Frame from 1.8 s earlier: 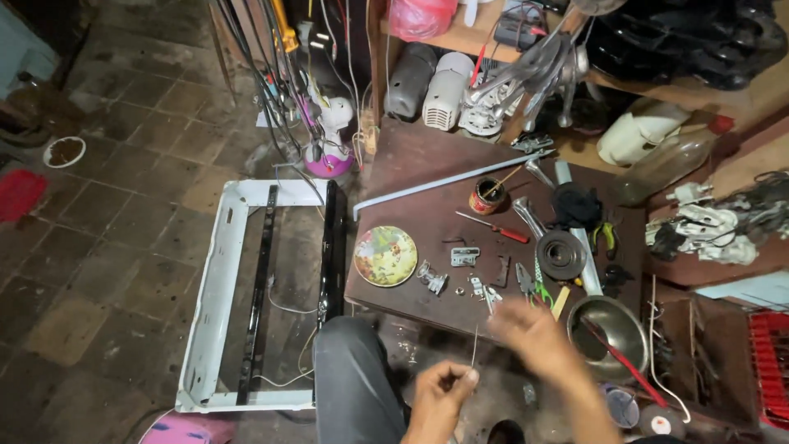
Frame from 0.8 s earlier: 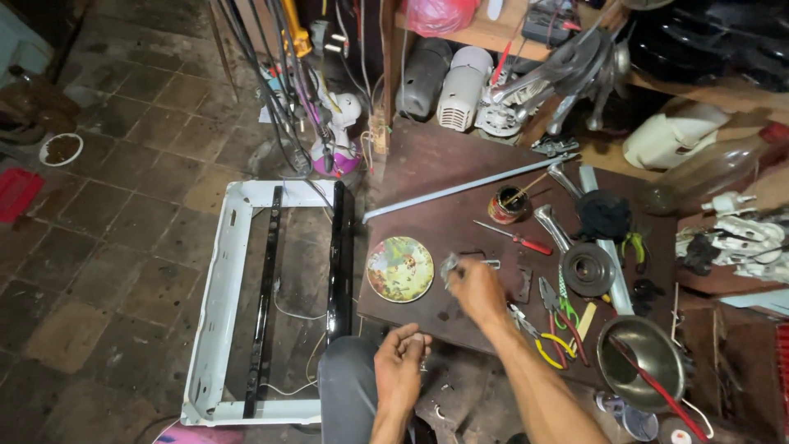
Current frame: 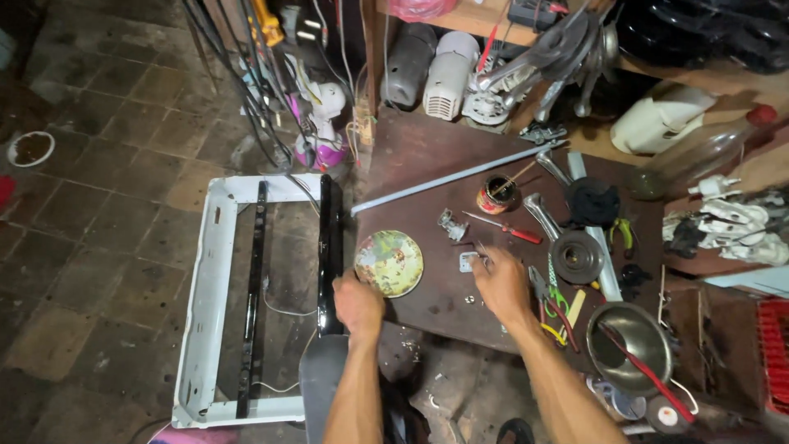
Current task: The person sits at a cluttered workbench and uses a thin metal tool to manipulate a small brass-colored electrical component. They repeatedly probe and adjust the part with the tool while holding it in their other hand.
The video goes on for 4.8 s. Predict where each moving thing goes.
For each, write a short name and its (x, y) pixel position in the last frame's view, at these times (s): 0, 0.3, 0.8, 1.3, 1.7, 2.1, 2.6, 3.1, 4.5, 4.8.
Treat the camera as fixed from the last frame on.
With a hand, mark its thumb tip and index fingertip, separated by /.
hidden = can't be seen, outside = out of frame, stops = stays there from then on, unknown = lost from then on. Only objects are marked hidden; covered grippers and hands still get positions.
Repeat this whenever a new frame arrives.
thin metal pick tool: (481, 254) (518, 327) hidden hidden hidden hidden (430, 255) (446, 265) (439, 296) (428, 287)
small floral plate: (388, 263) (389, 263) (412, 278) (425, 289) stops
left hand: (364, 285)/(356, 276) (367, 288)/(356, 273) (385, 296)/(377, 283) (397, 308)/(392, 304) (400, 314)/(394, 301) (400, 313)/(383, 297) (402, 309)/(391, 299) (392, 297)/(401, 326) (423, 310)/(422, 290) (400, 299)/(396, 286)
right hand: (473, 258)/(477, 251) (515, 330)/(531, 351) (531, 367)/(529, 364) (514, 357)/(538, 387) (472, 314)/(475, 289) (464, 282)/(464, 275) (428, 275)/(431, 273) (448, 276)/(445, 275) (422, 303)/(421, 309) (438, 289)/(429, 289)

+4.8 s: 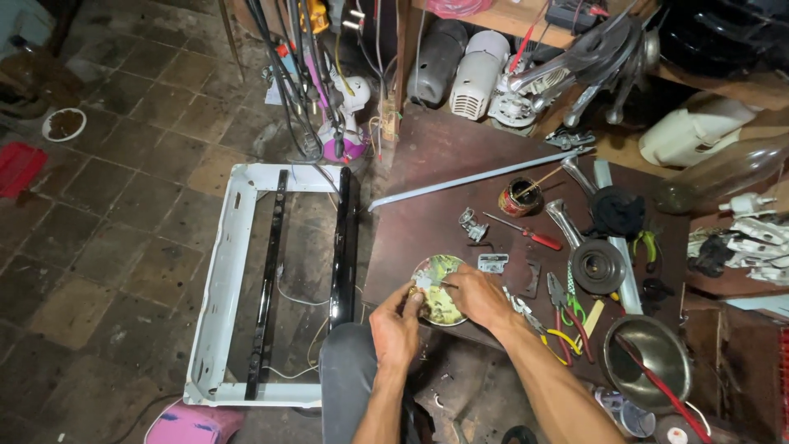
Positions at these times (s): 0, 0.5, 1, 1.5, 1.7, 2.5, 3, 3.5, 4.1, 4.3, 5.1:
thin metal pick tool: (445, 285) (436, 285) (449, 282) (492, 286) (496, 298) (500, 329) (511, 329) (522, 328) (522, 328) (523, 328) (519, 340)
small brass fitting: hidden hidden hidden (437, 303) (450, 308) (462, 318) (462, 317) (465, 326) (470, 332) stops
left hand: (418, 294)/(415, 281) (416, 293)/(413, 278) (416, 294)/(412, 278) (442, 308)/(441, 291) (452, 313)/(451, 296) (471, 324)/(472, 309) (468, 324)/(465, 307) (476, 333)/(471, 318) (481, 338)/(479, 323) stops
right hand: (455, 287)/(446, 287) (469, 291)/(447, 287) (459, 287)/(455, 282) (469, 292)/(465, 293) (468, 310)/(465, 305) (469, 321)/(463, 306) (502, 314)/(489, 305) (519, 335)/(511, 321) (506, 334)/(509, 326) (506, 333)/(507, 326) (493, 339)/(494, 331)

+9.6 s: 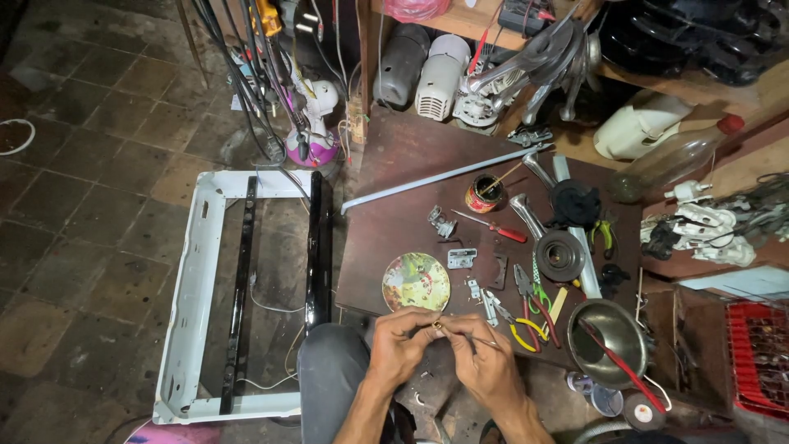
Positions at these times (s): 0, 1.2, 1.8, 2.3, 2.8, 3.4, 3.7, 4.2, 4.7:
thin metal pick tool: (475, 338) (468, 328) (484, 326) (478, 338) (468, 329) (432, 281) (413, 281) (470, 338) (525, 394)
small brass fitting: (438, 326) (441, 328) (440, 320) (440, 323) (439, 321) (339, 280) (335, 279) (347, 279) (440, 366)
left hand: (443, 327)/(442, 318) (446, 327)/(446, 319) (445, 324)/(445, 311) (444, 326)/(443, 313) (443, 324)/(441, 320) (349, 280)/(341, 272) (345, 279)/(338, 272) (358, 282)/(349, 273) (447, 372)/(446, 357)
right hand: (450, 332)/(448, 327) (449, 329)/(448, 323) (458, 325)/(452, 319) (456, 332)/(449, 325) (449, 327)/(450, 326) (432, 287)/(433, 287) (418, 288)/(412, 288) (443, 295)/(444, 303) (491, 392)/(485, 391)

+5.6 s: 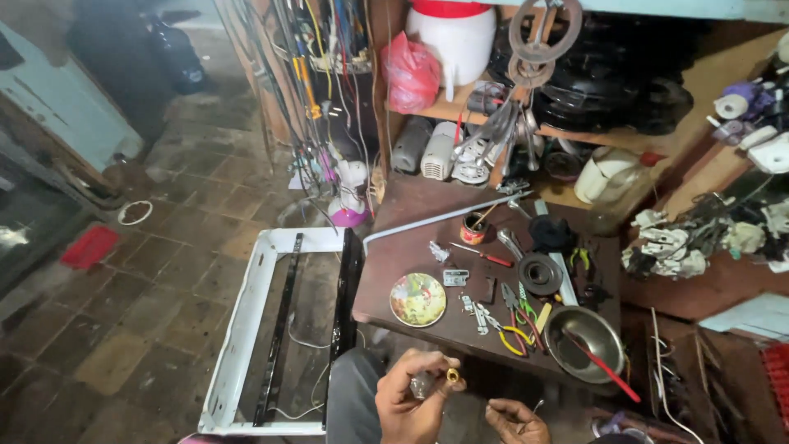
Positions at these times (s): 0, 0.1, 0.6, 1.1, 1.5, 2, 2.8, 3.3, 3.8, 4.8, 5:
thin metal pick tool: (533, 409) (543, 409) (534, 414) (519, 420) (541, 411) (565, 400) (573, 413) (558, 411) (526, 400) (408, 289) (395, 286)
small brass fitting: (452, 375) (460, 376) (486, 389) (480, 394) (477, 383) (487, 387) (497, 400) (497, 405) (486, 398) (398, 357) (399, 345)
left hand: (455, 375)/(442, 359) (474, 378)/(457, 376) (491, 391)/(490, 380) (477, 391)/(465, 362) (476, 384)/(467, 364) (485, 388)/(489, 380) (493, 401)/(500, 392) (484, 398)/(500, 399) (482, 392)/(494, 394) (403, 360)/(400, 353) (403, 348)/(402, 342)
right hand: (487, 408)/(490, 403) (494, 409)/(498, 404) (502, 403)/(498, 390) (484, 399)/(485, 382) (540, 385)/(527, 367) (565, 402)/(540, 399) (556, 411)/(528, 410) (534, 402)/(511, 404) (500, 382)/(492, 397) (411, 300)/(414, 300) (411, 298)/(409, 306)

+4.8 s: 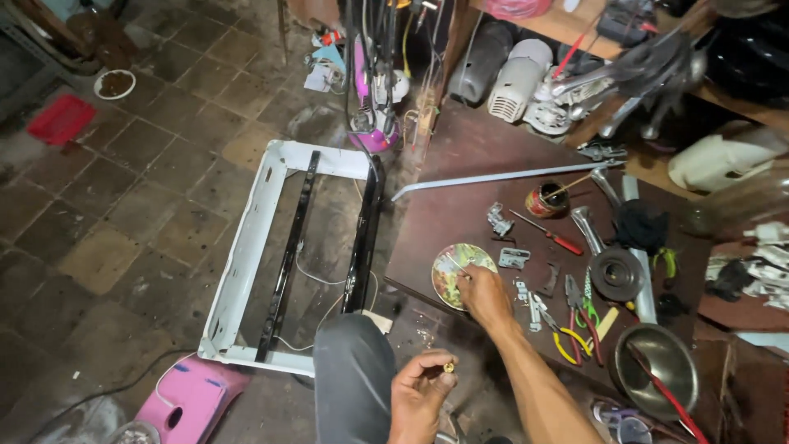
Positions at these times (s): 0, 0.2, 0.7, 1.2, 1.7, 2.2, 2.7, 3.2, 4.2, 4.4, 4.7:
thin metal pick tool: (456, 265) (440, 257) (432, 267) (504, 332) (602, 420) hidden hidden hidden hidden outside outside
small brass fitting: (449, 366) (452, 352) (446, 346) (450, 347) (525, 411) outside outside outside outside outside outside
left hand: (455, 373)/(451, 362) (457, 359)/(454, 348) (450, 354)/(447, 338) (452, 357)/(448, 341) (528, 424)/(527, 405) outside outside outside outside outside outside
right hand: (459, 280)/(460, 279) (457, 275)/(455, 286) (437, 277)/(446, 279) (499, 331)/(503, 336) (578, 428)/(566, 439) outside outside outside outside outside/(644, 436) outside

